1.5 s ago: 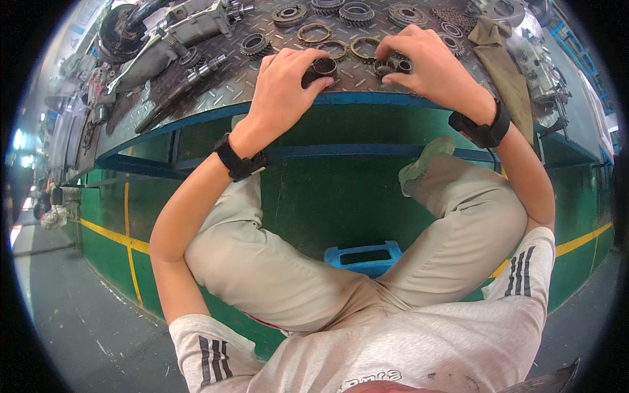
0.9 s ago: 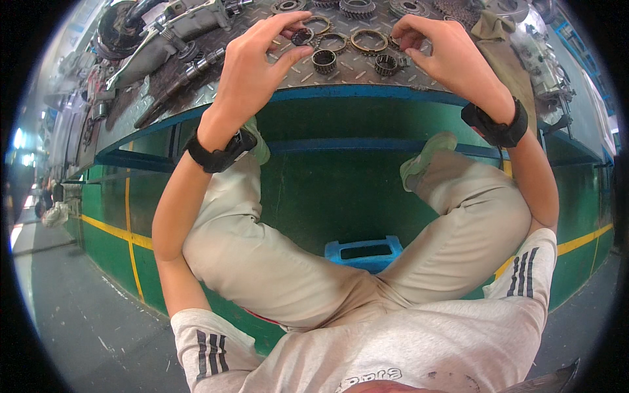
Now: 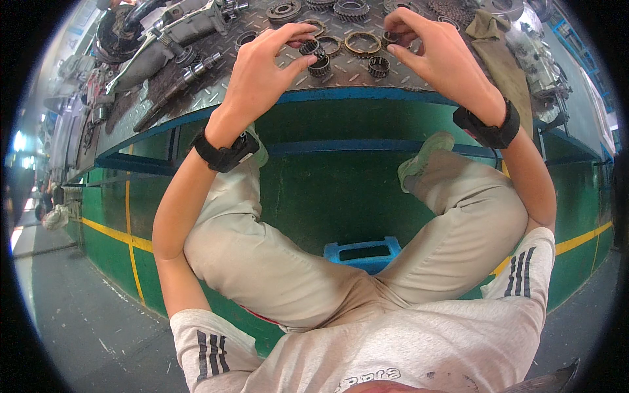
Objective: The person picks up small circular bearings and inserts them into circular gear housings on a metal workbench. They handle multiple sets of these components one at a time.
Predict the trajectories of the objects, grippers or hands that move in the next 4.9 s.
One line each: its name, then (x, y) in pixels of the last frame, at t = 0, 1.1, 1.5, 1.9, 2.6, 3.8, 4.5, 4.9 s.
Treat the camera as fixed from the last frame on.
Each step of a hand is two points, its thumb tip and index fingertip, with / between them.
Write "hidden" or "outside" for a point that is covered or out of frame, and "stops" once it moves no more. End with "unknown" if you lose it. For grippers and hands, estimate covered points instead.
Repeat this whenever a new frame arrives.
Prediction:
large needle roller bearing cage: (319, 66) (319, 65) (303, 38) (321, 65) (310, 35) (339, 62) stops
medium needle roller bearing cage: (310, 47) (316, 63) (316, 63) (316, 63) (316, 63) (314, 30) (334, 57) (330, 52)
dark needle roller bearing cage: (378, 67) (379, 67) (369, 41) (363, 63) stops
small needle roller bearing: (392, 37) (382, 53) (378, 59) (378, 59) (367, 41) (362, 57) stops
left hand: (314, 59)/(317, 26) (318, 76)/(319, 39) (306, 54)/(304, 17) (322, 76)/(319, 51) (314, 51)/(306, 37) (327, 41)/(320, 15) (335, 68)/(334, 49) (332, 62)/(334, 42)
right hand: (393, 47)/(388, 31) (386, 71)/(374, 44) (381, 46)/(374, 21) (377, 64)/(366, 45) (372, 52)/(370, 33) (367, 70)/(356, 44) (366, 72)/(356, 48) (366, 73)/(356, 50)

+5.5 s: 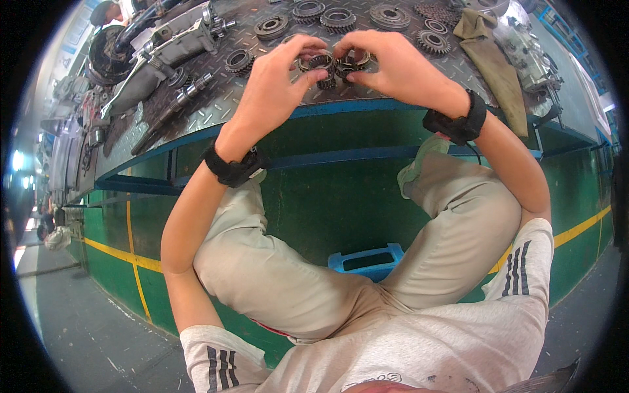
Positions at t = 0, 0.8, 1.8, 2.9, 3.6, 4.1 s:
large needle roller bearing cage: (319, 64) (303, 79) (308, 82) (314, 55) (322, 78) (322, 78)
medium needle roller bearing cage: (326, 80) (326, 80) (301, 69) (310, 86) (298, 79) (311, 65)
dark needle roller bearing cage: (346, 66) (368, 69) (368, 72) (355, 58) (350, 76) (350, 76)
small needle roller bearing: (349, 73) (349, 75) hidden hidden (368, 70) (355, 64)
left hand: (324, 75)/(325, 44) (317, 88)/(322, 53) (306, 80)/(308, 55) (321, 65)/(313, 34) (313, 86)/(312, 56) (326, 68)/(320, 40)
right hand: (352, 76)/(340, 53) (356, 79)/(348, 58) (368, 68)/(371, 51) (358, 66)/(351, 41) (370, 72)/(359, 51) (357, 69)/(350, 52)

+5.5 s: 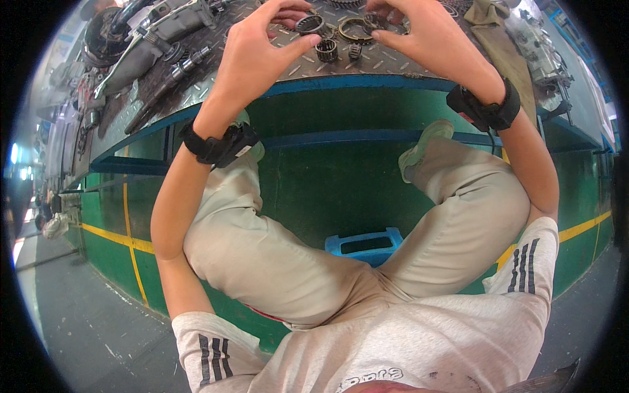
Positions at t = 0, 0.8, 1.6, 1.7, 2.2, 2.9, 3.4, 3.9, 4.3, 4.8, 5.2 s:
large needle roller bearing cage: (310, 27) (301, 52) (301, 52) (301, 52) (298, 50) (289, 44) (294, 46) (294, 51) (291, 48) (313, 50) (316, 52)
medium needle roller bearing cage: (326, 51) (325, 47) (284, 37) (284, 37) (297, 44) hidden hidden hidden hidden (292, 49) (287, 47)
dark needle roller bearing cage: (376, 21) (380, 50) (380, 50) (380, 50) (383, 46) (380, 32) (370, 37) (366, 44) (365, 49) stops
small needle roller bearing: (355, 52) (355, 52) (382, 40) (384, 40) (384, 43) stops
left hand: (311, 42)/(305, 8) (324, 53)/(332, 22) (290, 43)/(293, 15) (290, 43)/(293, 16) (303, 52)/(299, 16) (290, 54)/(291, 11) (293, 55)/(291, 18) (291, 62)/(295, 25) (290, 55)/(297, 18) (313, 54)/(318, 23) (295, 56)/(298, 18)
right hand: (377, 36)/(376, 13) (360, 58)/(347, 38) (389, 49)/(382, 33) (389, 49)/(382, 32) (388, 49)/(376, 28) (387, 44)/(378, 19) (379, 49)/(368, 21) (376, 52)/(362, 25) (371, 53)/(357, 27) (380, 48)/(365, 24) (389, 50)/(371, 29)

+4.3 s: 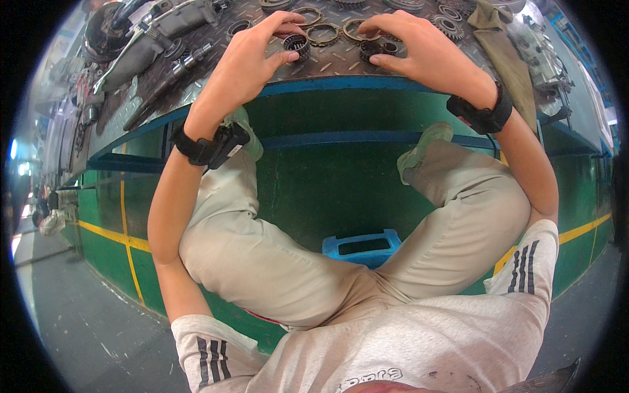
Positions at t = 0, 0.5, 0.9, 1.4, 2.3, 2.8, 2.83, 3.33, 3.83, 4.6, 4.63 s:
large needle roller bearing cage: (296, 47) (318, 49) (321, 52) (321, 52) (319, 51) (309, 31) (305, 30) (292, 53) stops
medium needle roller bearing cage: hidden (297, 48) (292, 46) (320, 36) (321, 51) (321, 51) (321, 51) (321, 51) (294, 27) (291, 47) (291, 49)
dark needle roller bearing cage: (371, 50) (370, 52) (370, 52) (370, 52) (370, 52) (380, 26) (387, 23) (390, 49) stops
small needle roller bearing: (389, 48) (388, 48) (390, 49) (375, 43) (370, 50) (370, 50) (370, 50) (370, 50) (370, 52) (392, 42) (391, 43)
left hand: (294, 54)/(303, 17) (317, 54)/(323, 22) (299, 55)/(304, 17) (326, 47)/(335, 7) (318, 63)/(326, 18) (309, 47)/(311, 7) (303, 45)/(301, 8) (306, 63)/(318, 23) (297, 43)/(300, 16) (290, 58)/(293, 32) (291, 59)/(294, 32)
right hand: (376, 55)/(363, 28) (385, 50)/(371, 25) (394, 52)/(376, 31) (377, 46)/(361, 22) (376, 58)/(362, 31) (389, 37)/(380, 8) (392, 36)/(385, 8) (383, 53)/(366, 22) (380, 56)/(366, 41) (401, 51)/(391, 36) (400, 51)/(390, 36)

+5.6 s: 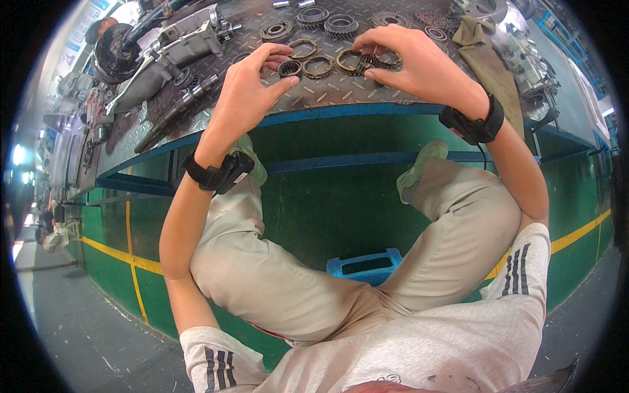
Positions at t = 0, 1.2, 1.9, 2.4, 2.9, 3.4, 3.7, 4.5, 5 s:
large needle roller bearing cage: (290, 70) (321, 81) (319, 79) (315, 67) (312, 71) (321, 77) (320, 77) (302, 85) (300, 84)
medium needle roller bearing cage: hidden (305, 61) (319, 77) (310, 77) (301, 77) (293, 77) (299, 80) (294, 72) (299, 81)
dark needle roller bearing cage: (369, 64) (362, 80) (361, 80) (367, 58) (389, 70) stops
small needle roller bearing: hidden (371, 59) (361, 75) (360, 79) (360, 79) (360, 79) (361, 78) hidden hidden
left hand: (294, 81)/(291, 52) (312, 71)/(308, 37) (322, 91)/(322, 50) (321, 78)/(317, 40) (319, 80)/(317, 43) (300, 81)/(299, 49) (308, 85)/(307, 55) (299, 83)/(301, 61) (301, 93)/(306, 61)
right hand: (370, 71)/(359, 46) (371, 70)/(363, 51) (364, 85)/(352, 62) (372, 65)/(360, 42) (388, 73)/(380, 54) (385, 78)/(375, 57) (365, 86)/(354, 68) (388, 75)/(383, 56) (388, 78)/(382, 58)

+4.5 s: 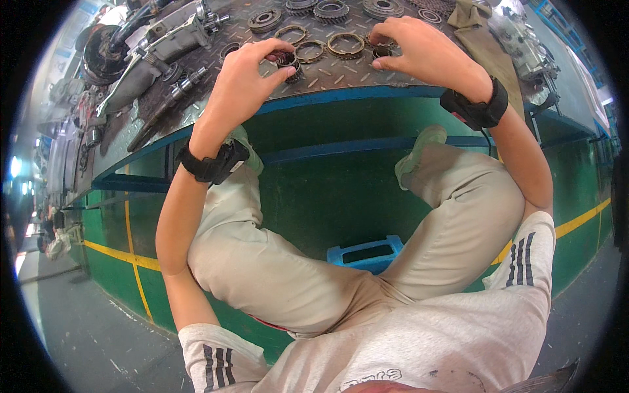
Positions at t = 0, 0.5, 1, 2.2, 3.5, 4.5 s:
large needle roller bearing cage: (293, 72) (291, 70) (278, 64) (310, 67) (280, 70) (282, 72)
medium needle roller bearing cage: (284, 59) (290, 67) (284, 79) (307, 59) (303, 68) (277, 60)
dark needle roller bearing cage: (382, 53) (382, 57) (370, 45) (355, 62) (377, 54) (378, 60)
small needle roller bearing: hidden hidden hidden (356, 55) (355, 61) (382, 49)
left hand: (289, 69)/(291, 47) (292, 80)/(296, 47) (282, 72)/(281, 40) (313, 72)/(315, 45) (298, 77)/(296, 50) (279, 70)/(279, 46)
right hand: (382, 59)/(376, 39) (382, 62)/(376, 41) (372, 52)/(369, 37) (360, 58)/(353, 36) (362, 60)/(354, 40) (383, 55)/(383, 38)

